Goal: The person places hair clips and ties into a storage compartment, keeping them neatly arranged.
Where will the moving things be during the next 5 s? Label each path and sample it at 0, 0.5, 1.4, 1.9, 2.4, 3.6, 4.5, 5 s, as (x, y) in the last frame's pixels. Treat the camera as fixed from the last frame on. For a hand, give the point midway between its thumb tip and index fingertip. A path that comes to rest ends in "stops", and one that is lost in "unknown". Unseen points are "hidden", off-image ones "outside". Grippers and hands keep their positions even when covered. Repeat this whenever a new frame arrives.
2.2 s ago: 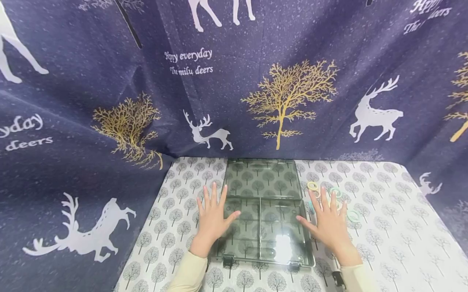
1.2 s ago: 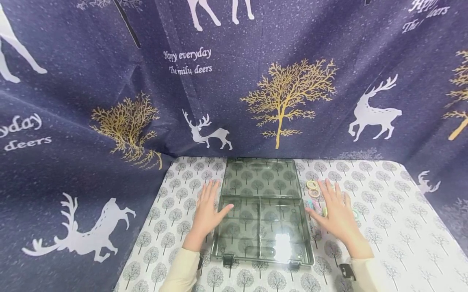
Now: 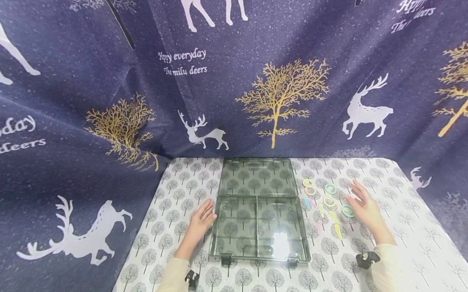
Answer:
mint green hair tie: (348, 212) (348, 212) (348, 212) (345, 213) (343, 213) (327, 196) (297, 186) (277, 185)
right hand: (351, 188) (358, 199) (351, 211) (351, 212) (349, 210) (333, 193) (303, 184) (283, 185)

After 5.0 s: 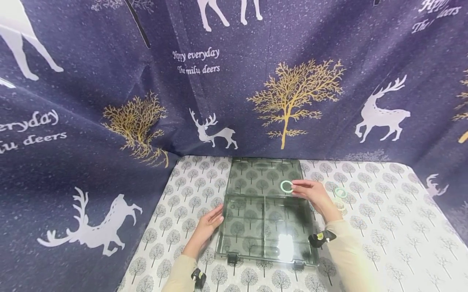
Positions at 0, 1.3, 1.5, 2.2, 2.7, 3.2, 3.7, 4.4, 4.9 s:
mint green hair tie: (287, 187) (241, 194) (237, 196) (231, 202) (231, 204) stops
right hand: (292, 186) (245, 193) (241, 196) (235, 201) (235, 202) (234, 203) (234, 201) (241, 191) (263, 178)

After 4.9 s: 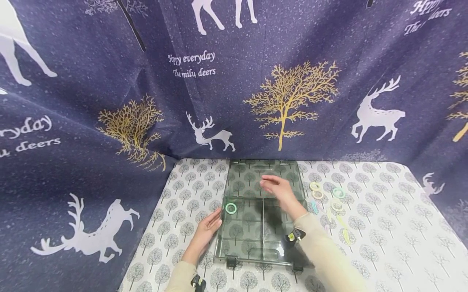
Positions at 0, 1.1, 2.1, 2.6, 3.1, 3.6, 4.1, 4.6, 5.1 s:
mint green hair tie: (338, 193) (338, 193) (338, 193) (337, 193) (336, 192) (332, 189) (319, 182) (298, 179) (273, 184)
right hand: (261, 180) (332, 172) (341, 192) (340, 194) (343, 192) (337, 187) (324, 182) (302, 180) (278, 185)

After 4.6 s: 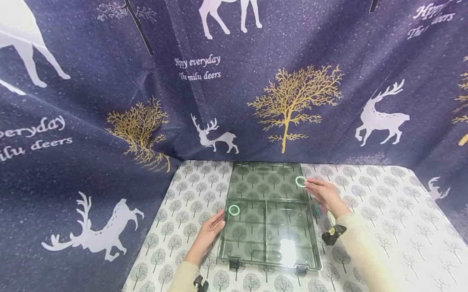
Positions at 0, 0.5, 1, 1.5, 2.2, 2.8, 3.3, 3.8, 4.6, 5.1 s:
mint green hair tie: (301, 181) (277, 186) (257, 193) (243, 202) (237, 206) (236, 209) stops
right hand: (305, 182) (281, 187) (260, 193) (246, 200) (241, 206) (240, 208) (238, 209) (240, 209) (253, 195) (284, 181)

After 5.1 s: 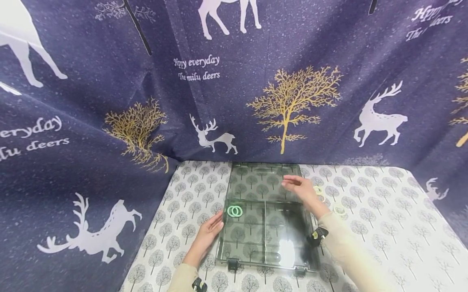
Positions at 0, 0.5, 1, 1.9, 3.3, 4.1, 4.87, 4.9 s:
pale yellow hair tie: (317, 190) (317, 190) (317, 190) (317, 189) (307, 186) (274, 189) (245, 205) (244, 205)
right hand: (283, 181) (314, 175) (322, 183) (318, 191) (310, 184) (276, 189) (247, 204) (246, 205)

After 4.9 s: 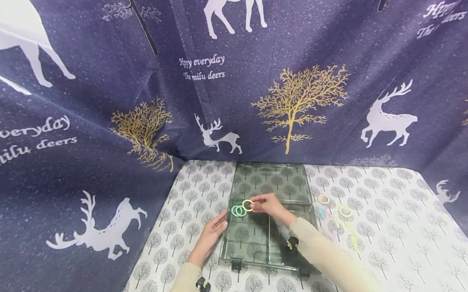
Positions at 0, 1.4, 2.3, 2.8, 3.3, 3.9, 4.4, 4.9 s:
right hand: (250, 204) (246, 210) (249, 206) (264, 192) (291, 186) (320, 188) (342, 195) (350, 205)

